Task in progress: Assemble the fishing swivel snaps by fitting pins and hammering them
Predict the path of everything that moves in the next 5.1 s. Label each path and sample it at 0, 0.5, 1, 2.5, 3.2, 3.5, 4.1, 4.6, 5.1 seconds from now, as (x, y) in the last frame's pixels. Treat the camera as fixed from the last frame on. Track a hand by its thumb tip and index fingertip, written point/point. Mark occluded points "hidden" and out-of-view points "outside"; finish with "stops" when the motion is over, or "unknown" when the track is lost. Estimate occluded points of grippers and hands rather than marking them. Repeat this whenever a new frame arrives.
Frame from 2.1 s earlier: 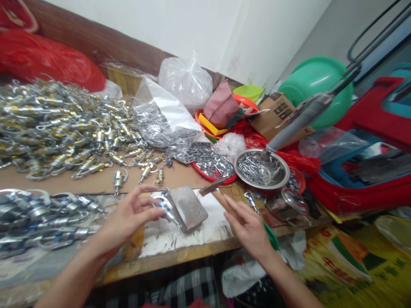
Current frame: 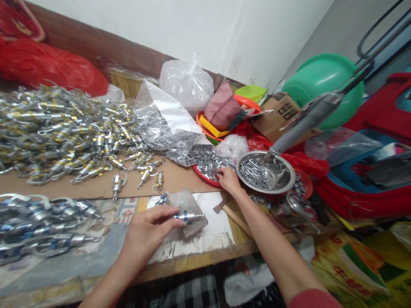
silver swivel snap with blue band: (185, 217) (185, 222) (185, 219) (188, 212) (189, 212) (190, 211) (189, 213) (190, 215) (190, 221)
right hand: (218, 174)/(216, 172) (243, 167)/(243, 157) (213, 170)/(214, 166) (220, 161)/(222, 157) (219, 156)/(221, 152) unknown

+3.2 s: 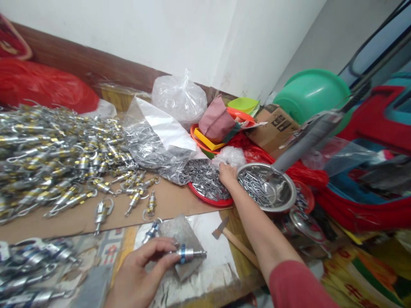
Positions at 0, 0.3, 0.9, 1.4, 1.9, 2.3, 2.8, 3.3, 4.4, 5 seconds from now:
silver swivel snap with blue band: (183, 254) (184, 252) (183, 253) (184, 255) (185, 263) (176, 263) (182, 269) (180, 284) (173, 278) (173, 276)
left hand: (177, 252)/(176, 255) (179, 251)/(178, 253) (178, 252)/(177, 254) (178, 255)/(179, 257) (176, 260)/(179, 254) (175, 263)/(179, 252) (176, 269)/(178, 265) (176, 276)/(180, 280) (175, 270)/(169, 226) (171, 273)/(169, 225)

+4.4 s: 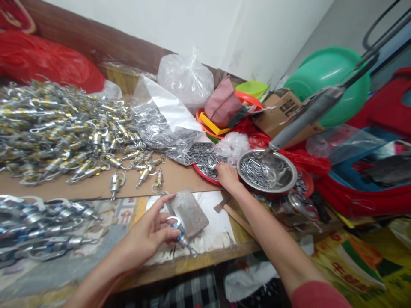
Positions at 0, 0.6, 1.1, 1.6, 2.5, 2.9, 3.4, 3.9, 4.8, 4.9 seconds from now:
small wooden-handled hammer: (239, 219) (239, 219) (239, 219) (239, 219) (236, 233) (232, 245) (237, 220) (250, 234) stops
silver swivel snap with blue band: (180, 234) (181, 233) (180, 234) (176, 228) (181, 236) (180, 234) (180, 235) (183, 232) stops
left hand: (182, 227)/(176, 197) (179, 229)/(176, 196) (179, 229)/(177, 198) (179, 230)/(177, 198) (180, 230)/(177, 197) (180, 230)/(176, 196) (179, 230)/(178, 228) (181, 227)/(185, 225) (179, 229)/(182, 227) (180, 230)/(183, 230)
right hand: (220, 173)/(214, 172) (187, 220)/(182, 224) (189, 219)/(181, 215) (184, 220)/(176, 217) (232, 232)/(227, 218) (221, 243)/(203, 221) (228, 199)/(223, 195) (217, 166)/(214, 166) (192, 240)/(188, 231) (197, 243)/(185, 242)

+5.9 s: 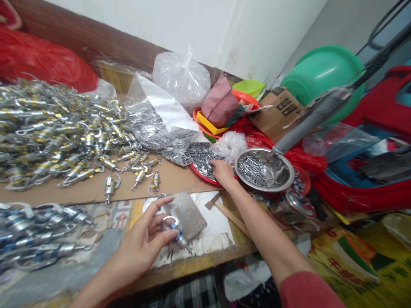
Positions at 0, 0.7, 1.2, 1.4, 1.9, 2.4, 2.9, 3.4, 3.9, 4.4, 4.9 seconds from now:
small wooden-handled hammer: (234, 218) (234, 218) (234, 218) (246, 231) (233, 241) (229, 217) (248, 233) stops
left hand: (178, 225)/(173, 201) (175, 227)/(167, 194) (176, 226)/(167, 196) (175, 227)/(168, 196) (175, 226)/(167, 197) (175, 227)/(175, 219) (179, 229)/(182, 230) (180, 230)/(181, 218) (180, 229)/(183, 215) (179, 230)/(185, 232) (177, 230)/(180, 234)
right hand: (214, 168)/(208, 165) (181, 216)/(179, 217) (189, 215)/(181, 211) (227, 213)/(227, 202) (230, 241)/(212, 220) (226, 223)/(221, 207) (212, 172)/(210, 173) (218, 176)/(214, 177) (189, 223)/(185, 231) (188, 228)/(183, 230) (197, 239)/(181, 238)

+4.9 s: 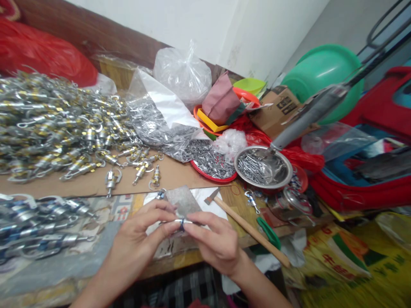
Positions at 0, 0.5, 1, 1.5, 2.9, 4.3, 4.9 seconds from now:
silver swivel snap with blue band: (181, 224) (178, 226) (179, 229) (178, 227) (177, 224) (174, 217) (177, 223)
left hand: (178, 222)/(181, 226) (179, 227)/(169, 199) (183, 228)/(168, 193) (178, 228)/(172, 187) (178, 227)/(170, 186) (180, 224)/(172, 186) (178, 223)/(171, 187)
right hand: (197, 230)/(182, 229) (199, 189)/(195, 189) (213, 167)/(209, 164) (189, 209)/(186, 214) (217, 214)/(215, 199) (187, 236)/(175, 220) (227, 209)/(227, 200)

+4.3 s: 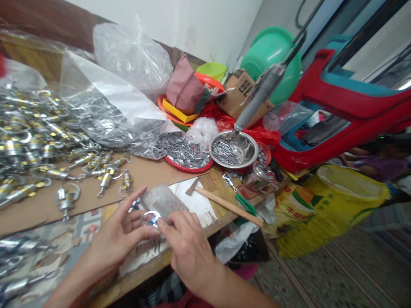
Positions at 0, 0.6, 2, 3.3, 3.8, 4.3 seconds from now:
small wooden-handled hammer: (225, 204) (224, 203) (172, 215) (211, 197) (196, 193) (196, 193)
right hand: (171, 234)/(155, 222) (208, 197)/(206, 189) (167, 213)/(166, 193) (199, 185)/(195, 183) (157, 151)/(151, 151) (157, 143)/(153, 139)

